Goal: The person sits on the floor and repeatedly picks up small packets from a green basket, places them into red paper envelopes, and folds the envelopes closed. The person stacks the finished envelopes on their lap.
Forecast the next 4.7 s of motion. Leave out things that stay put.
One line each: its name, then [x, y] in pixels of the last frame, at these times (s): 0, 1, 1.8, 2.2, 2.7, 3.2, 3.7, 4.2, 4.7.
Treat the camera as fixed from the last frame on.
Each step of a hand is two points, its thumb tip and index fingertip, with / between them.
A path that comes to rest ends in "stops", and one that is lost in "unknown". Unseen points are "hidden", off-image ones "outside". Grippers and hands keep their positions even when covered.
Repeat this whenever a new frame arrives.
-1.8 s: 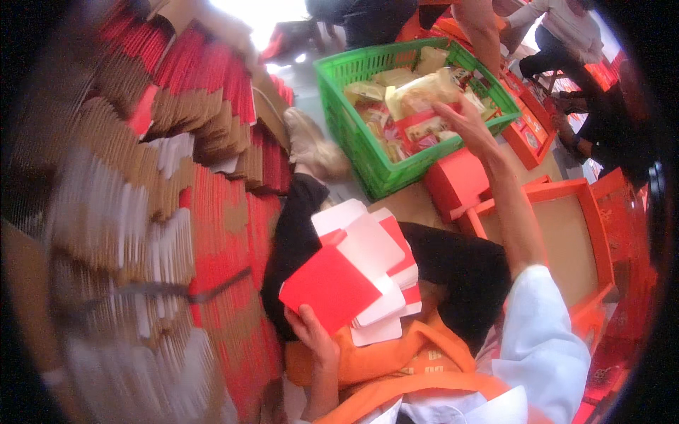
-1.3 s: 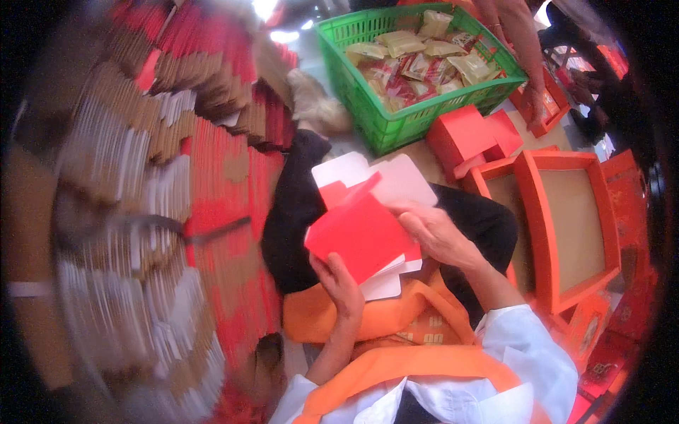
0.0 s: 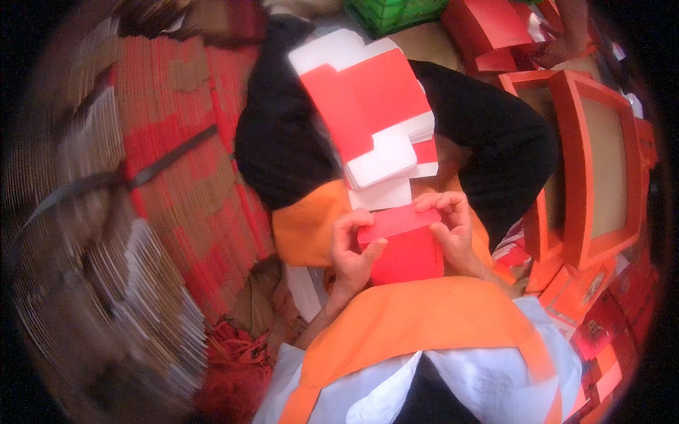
red paper box: [401, 248] [410, 247] [505, 13] [519, 17] stops
red paper box: [366, 106] [366, 106] [366, 106] [364, 101] [362, 112] [413, 140] [378, 150] [399, 230] [405, 248]
left hand: [384, 240]/[365, 220] [376, 233]/[378, 231] [346, 166]/[341, 153] [356, 128]/[318, 116] [318, 128]/[329, 120] [367, 166]/[361, 158] [354, 171]/[358, 167] [383, 236]/[359, 201] [372, 229]/[361, 219]
right hand: [427, 227]/[436, 206] [424, 223]/[415, 221] [550, 37]/[542, 30] [397, 134]/[396, 99] [412, 173]/[399, 158] [438, 167]/[417, 148] [409, 229]/[395, 241] [423, 207]/[417, 166] [440, 202]/[452, 167]

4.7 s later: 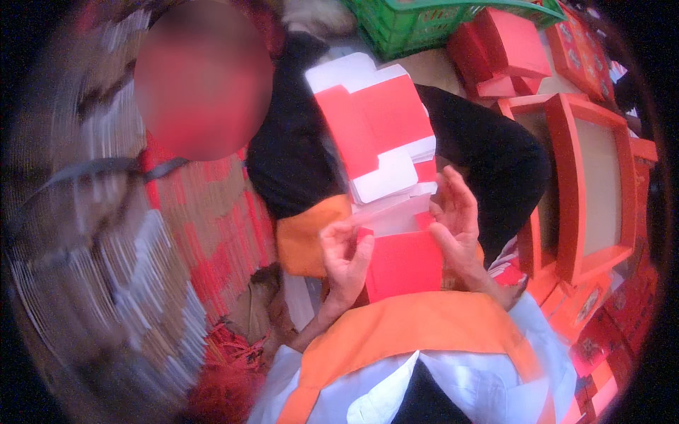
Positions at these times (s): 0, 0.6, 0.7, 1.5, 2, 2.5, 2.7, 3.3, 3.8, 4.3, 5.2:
red paper box: [403, 260] [407, 261] [407, 261] [394, 266] [336, 161] [339, 157] [326, 150] [367, 153] [386, 177] [409, 268] [406, 266]
gold and red snack packet: hidden hidden hidden hidden outside outside outside [411, 107] [384, 131] [403, 249] hidden
left hand: [372, 241]/[362, 231] [382, 240]/[380, 229] [379, 239]/[380, 229] [393, 259]/[382, 220] [285, 181]/[285, 167] [287, 179]/[285, 165] [284, 169]/[280, 160] [322, 169]/[308, 151] [368, 213]/[344, 193] [383, 255]/[383, 242] [391, 252]/[385, 239]
right hand: [437, 216]/[450, 183] [423, 225]/[421, 223] [423, 223]/[420, 223] [403, 239]/[404, 237] outside outside outside [414, 125]/[400, 115] [421, 179]/[420, 132] [431, 253]/[428, 243] [431, 243]/[429, 235]

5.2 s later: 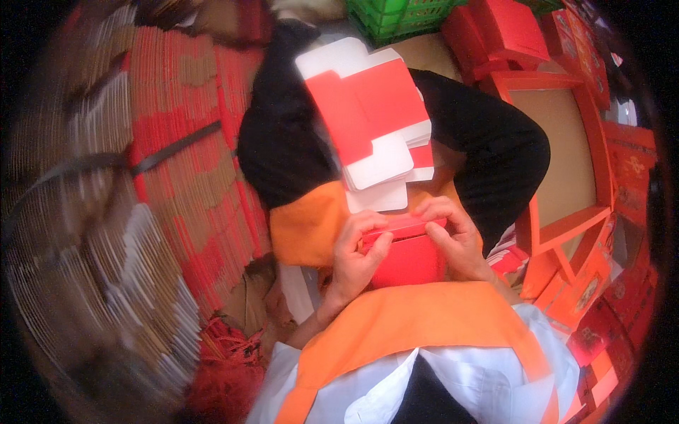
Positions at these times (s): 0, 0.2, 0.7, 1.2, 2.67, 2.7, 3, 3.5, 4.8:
red paper box: [403, 252] [403, 251] [409, 252] [450, 207] [537, 28] stops
red paper box: [367, 108] [367, 108] [367, 108] [367, 108] [369, 120] [369, 123] [410, 146] [393, 150] [407, 253]
left hand: [387, 238]/[380, 225] [382, 237]/[379, 224] [387, 239]/[386, 237] [376, 187]/[377, 183] [314, 141]/[333, 128] [316, 146]/[336, 133] [357, 155]/[369, 154] [370, 169]/[365, 157] [387, 240]/[381, 233]
right hand: [427, 229]/[426, 220] [430, 226]/[418, 223] [432, 225]/[419, 227] [481, 178]/[469, 162] [429, 161]/[413, 151] [431, 157]/[413, 149] [437, 170]/[416, 155] [397, 214]/[381, 212] [435, 226]/[440, 197]

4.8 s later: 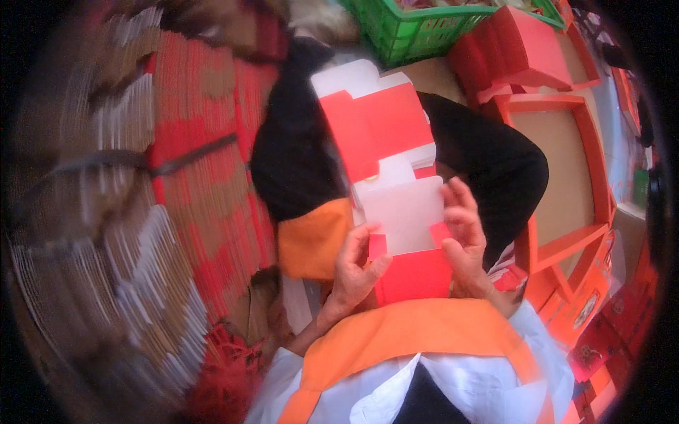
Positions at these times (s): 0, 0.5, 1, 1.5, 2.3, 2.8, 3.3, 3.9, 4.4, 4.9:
red paper box: [410, 265] [411, 266] [411, 267] [413, 265] [337, 162] [336, 165] [357, 159] [376, 162] [390, 185] [407, 274]
gold and red snack packet: hidden hidden hidden hidden outside outside [447, 105] [422, 130] [401, 153] [403, 252]
left hand: [391, 252]/[385, 246] [393, 263]/[380, 245] [391, 249]/[386, 236] [386, 249]/[386, 245] [286, 182]/[283, 168] [293, 182]/[288, 169] [314, 174]/[308, 160] [331, 174]/[326, 161] [358, 210]/[357, 189] [380, 261]/[384, 254]
right hand: [437, 239]/[442, 211] [434, 252]/[435, 240] [431, 238]/[427, 229] [435, 234]/[429, 236] outside outside [480, 63]/[462, 64] [430, 107]/[413, 108] [422, 198]/[429, 149] [428, 260]/[430, 250]

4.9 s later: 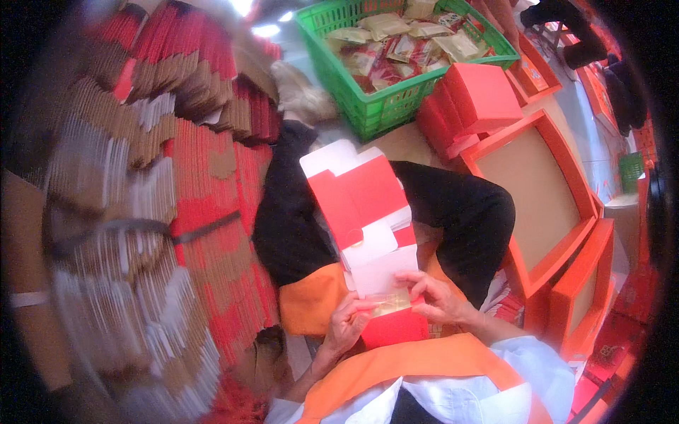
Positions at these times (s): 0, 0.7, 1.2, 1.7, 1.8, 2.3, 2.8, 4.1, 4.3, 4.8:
red paper box: [393, 321] [393, 317] [390, 316] [396, 322] [396, 318] [476, 151] [483, 97] stops
red paper box: [359, 201] [359, 201] [359, 201] [359, 201] [359, 201] [359, 201] [359, 201] [366, 215] [396, 223] [378, 238]
left hand: [369, 313]/[374, 308] [377, 310]/[368, 301] [370, 306]/[368, 293] [377, 315]/[375, 314] [376, 309]/[374, 306] [345, 242]/[337, 228] [335, 244]/[319, 225] [344, 256]/[351, 253] [361, 253]/[368, 252] [353, 257]/[346, 247]
right hand: [413, 307]/[413, 298] [405, 302]/[407, 286] [409, 292]/[398, 289] [413, 306]/[404, 305] [411, 306]/[401, 299] [532, 146]/[512, 134] [502, 154]/[504, 133] [417, 242]/[402, 234] [416, 254]/[393, 242] [387, 299]/[380, 281]

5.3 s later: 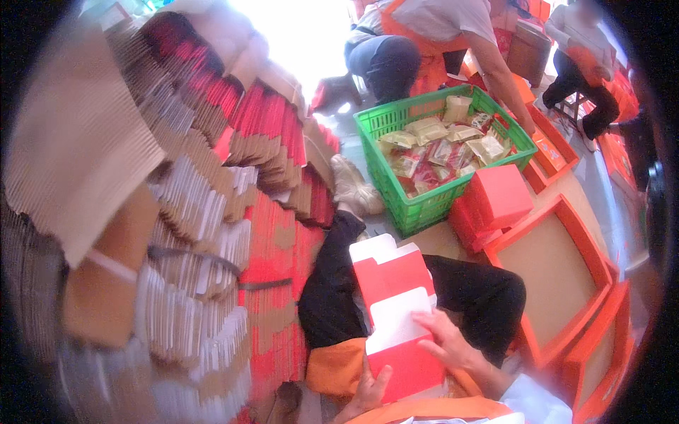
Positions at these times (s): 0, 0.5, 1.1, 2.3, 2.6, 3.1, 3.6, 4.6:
red paper box: [405, 358] [410, 369] [411, 371] [410, 350] [369, 308] [350, 308] [371, 299] [412, 377]
gold and red snack packet: [399, 139] [399, 139] [399, 139] [399, 139] [399, 139] [404, 118] [418, 252] hidden
left hand: [390, 368]/[377, 347] [392, 362]/[386, 356] [397, 356]/[396, 347] [403, 352]/[393, 322] [334, 312]/[326, 302] [312, 318]/[314, 310] [342, 309]/[339, 300] [390, 366]/[389, 343]
right hand: [418, 346]/[417, 319] [423, 339]/[422, 330] [422, 347]/[420, 342] [417, 322]/[420, 318] [404, 144]/[406, 129] [408, 125]/[408, 120] [437, 261]/[446, 225] [430, 367]/[418, 351]

